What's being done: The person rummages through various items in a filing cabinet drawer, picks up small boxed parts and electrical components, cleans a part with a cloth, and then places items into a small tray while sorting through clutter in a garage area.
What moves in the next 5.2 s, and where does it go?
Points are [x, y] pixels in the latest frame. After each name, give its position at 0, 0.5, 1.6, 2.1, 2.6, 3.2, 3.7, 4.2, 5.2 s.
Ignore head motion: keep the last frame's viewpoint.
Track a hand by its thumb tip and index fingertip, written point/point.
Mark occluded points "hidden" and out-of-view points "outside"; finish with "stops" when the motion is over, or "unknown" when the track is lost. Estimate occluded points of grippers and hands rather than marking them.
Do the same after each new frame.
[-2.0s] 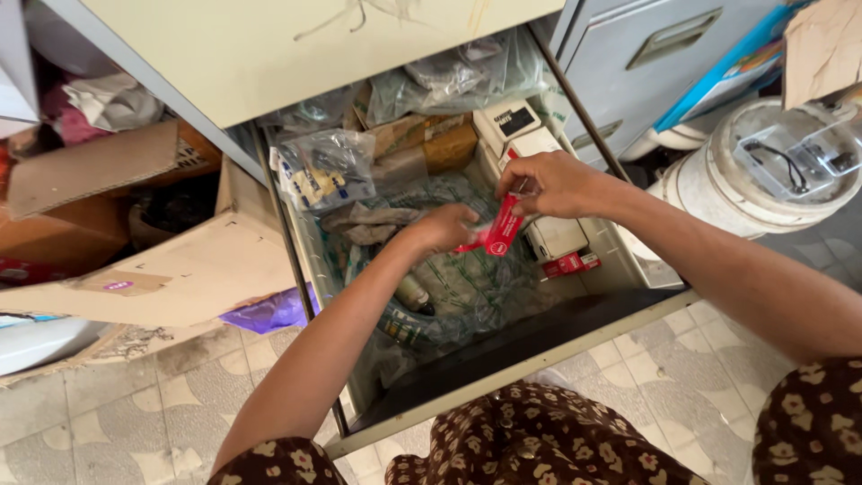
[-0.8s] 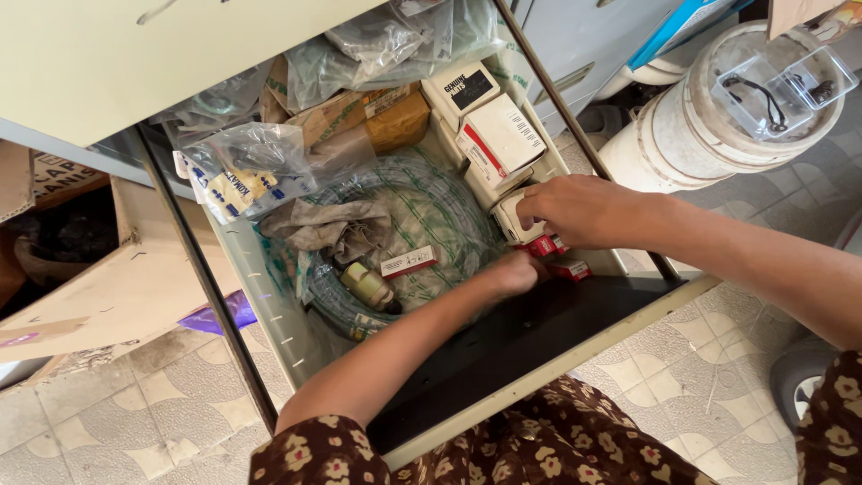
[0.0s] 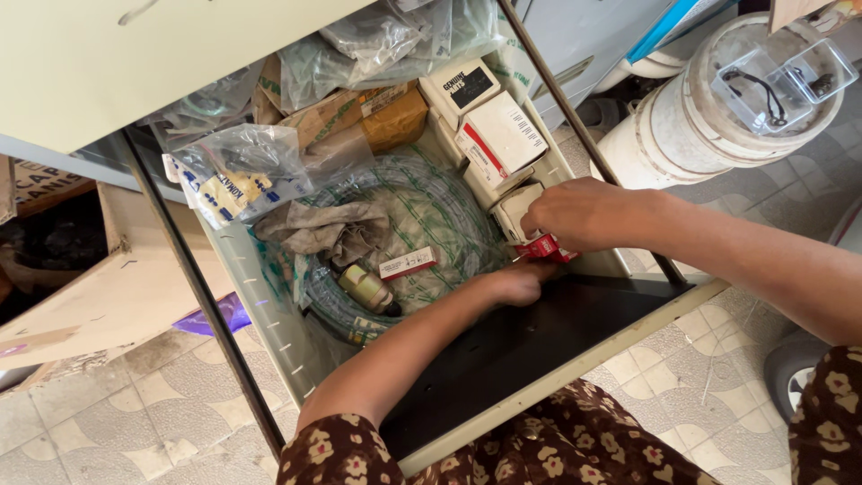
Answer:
small red parts box: [559, 259] [580, 266] stops
small red and white parts box: [408, 263] [408, 263] [447, 269] [501, 277] [552, 273] [564, 272] [568, 265] [569, 271] [578, 255]
left hand: [532, 290]/[558, 271] [523, 284]/[537, 286] [460, 266]/[467, 239] [508, 258]/[523, 239] [542, 270]/[558, 272] [523, 288]/[567, 275] [534, 289]/[578, 277] [529, 295]/[571, 271] [454, 236]/[464, 236]
right hand: [568, 232]/[541, 237] [565, 236]/[542, 240] [508, 238]/[486, 232] [538, 258]/[519, 240] [583, 272]/[555, 249] [586, 266]/[568, 257] [584, 260]/[566, 246] [584, 258]/[577, 254] [542, 217]/[518, 222]

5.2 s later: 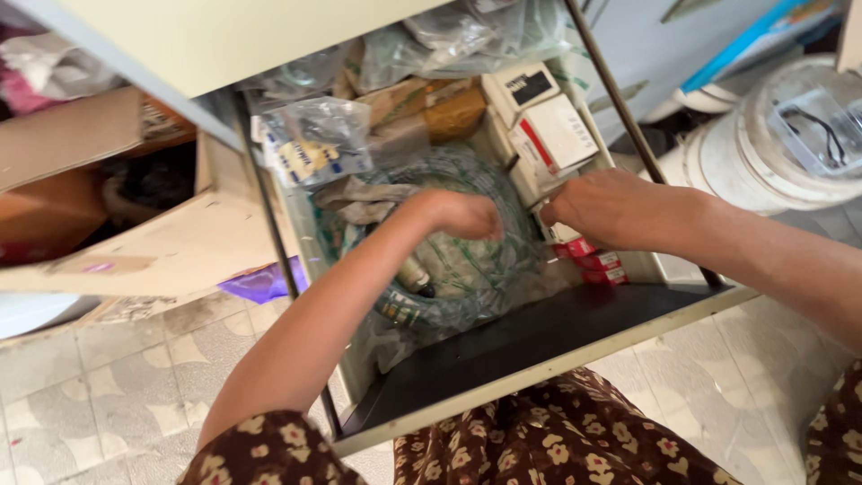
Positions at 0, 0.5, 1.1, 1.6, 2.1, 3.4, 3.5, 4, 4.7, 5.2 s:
small clear plastic bag: hidden hidden hidden hidden hidden [468, 185] [466, 189] [466, 257] [471, 267] [471, 267]
dirty gray-brown cloth: [364, 202] [364, 202] [364, 202] [364, 202] [364, 202] [364, 202] [364, 202] [364, 202] [443, 203] [464, 178]
left hand: [487, 236]/[496, 239] [438, 186]/[429, 180] outside unknown
right hand: [578, 220]/[554, 224] [501, 179]/[466, 172] outside unknown

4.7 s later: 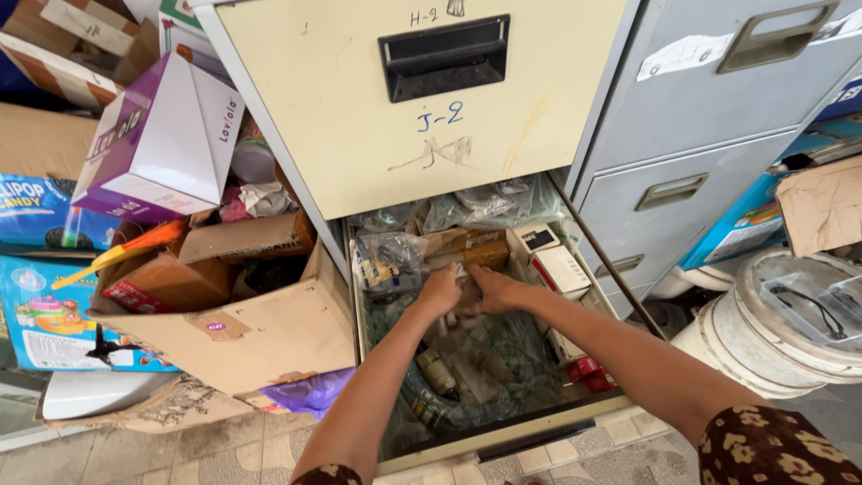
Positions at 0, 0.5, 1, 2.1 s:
dirty gray-brown cloth: [461, 294] [473, 265] [442, 257] [444, 271]
left hand: [456, 289]/[452, 271] [465, 242]/[446, 240] [439, 255]/[432, 236] [444, 272]/[442, 258]
right hand: [466, 313]/[468, 265] [480, 252]/[486, 237] [477, 290]/[470, 270] [509, 260]/[506, 259]

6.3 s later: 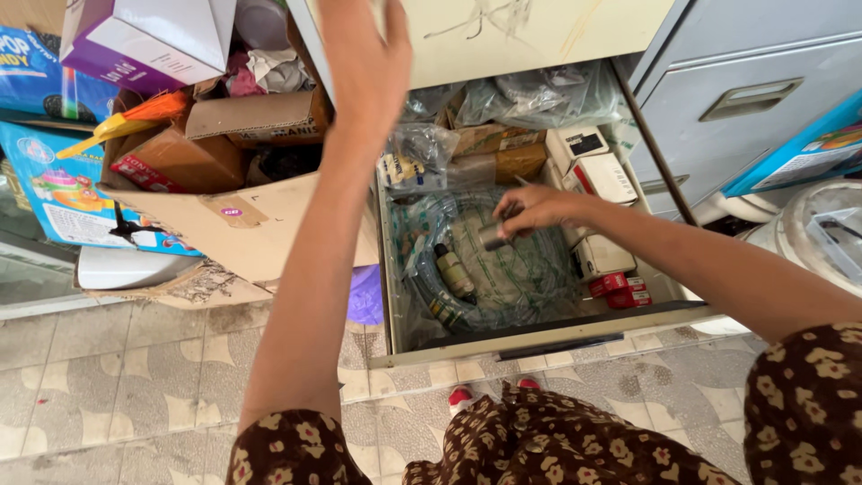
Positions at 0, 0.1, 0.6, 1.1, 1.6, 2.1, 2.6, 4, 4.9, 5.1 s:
small silver metal cylindrical part: [496, 234] [493, 246] [537, 284] [574, 305] [574, 312] [574, 312] [574, 312] hidden hidden hidden
yellowish cylindrical electrical part: [455, 273] [455, 273] [457, 282] [459, 286] [465, 286] [545, 306] [550, 313] [554, 320] stops
right hand: [502, 236]/[498, 217] [498, 249]/[495, 231] [546, 288]/[529, 270] [592, 304]/[574, 296] [569, 291]/[549, 290] [555, 269]/[538, 261] [546, 262]/[533, 248] unknown

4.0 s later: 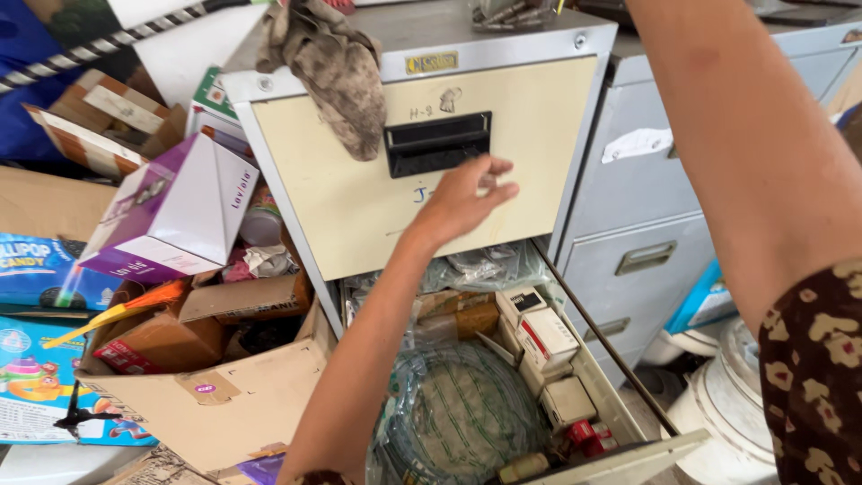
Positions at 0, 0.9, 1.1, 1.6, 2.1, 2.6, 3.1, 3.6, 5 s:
clear plastic jar: hidden [564, 42] [598, 82] [500, 305] [477, 383] [478, 383] [486, 387] stops
translucent white plastic tube: hidden hidden hidden hidden [481, 376] [478, 376] [478, 334] [469, 312] [460, 291]
left hand: [518, 188]/[508, 169] [495, 208]/[513, 211] [476, 198]/[513, 216] [455, 282]/[464, 300] [454, 317]/[457, 339] [460, 328]/[465, 339] [462, 333]/[474, 318] [479, 325]/[473, 296] [467, 315]/[459, 289]

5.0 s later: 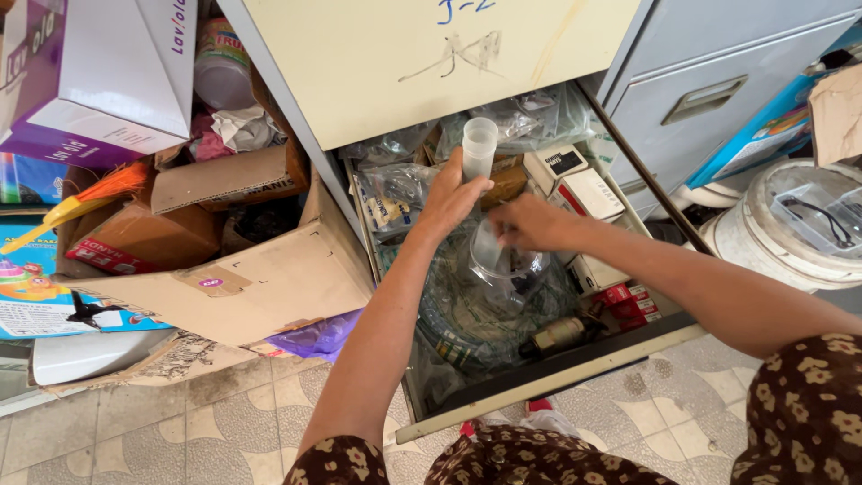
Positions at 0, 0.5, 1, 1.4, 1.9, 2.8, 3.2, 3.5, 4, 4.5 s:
translucent white plastic tube: [477, 152] [483, 159] [477, 178] [477, 185] [474, 158] [477, 156] [486, 156] [496, 169] [504, 168] [483, 145]
translucent plastic tube: [488, 242] [513, 171] [512, 166] [513, 170] [497, 141] [497, 135] [509, 138] [526, 157] [529, 159] [508, 140]
left hand: [487, 182]/[474, 150] [498, 191]/[484, 158] [510, 192]/[500, 149] [509, 187]/[501, 151] [504, 174]/[487, 143] [501, 172]/[481, 146] [505, 178]/[487, 148] [510, 196]/[500, 165] [517, 199]/[499, 153] [505, 175]/[491, 139]
right hand: [502, 244]/[505, 236] [533, 161]/[541, 150] [554, 166]/[540, 168] [552, 170]/[541, 175] [540, 147]/[544, 127] [504, 269]/[496, 264] [543, 202]/[547, 173] [509, 188]/[493, 140] [518, 175]/[493, 138] [527, 222]/[514, 218]

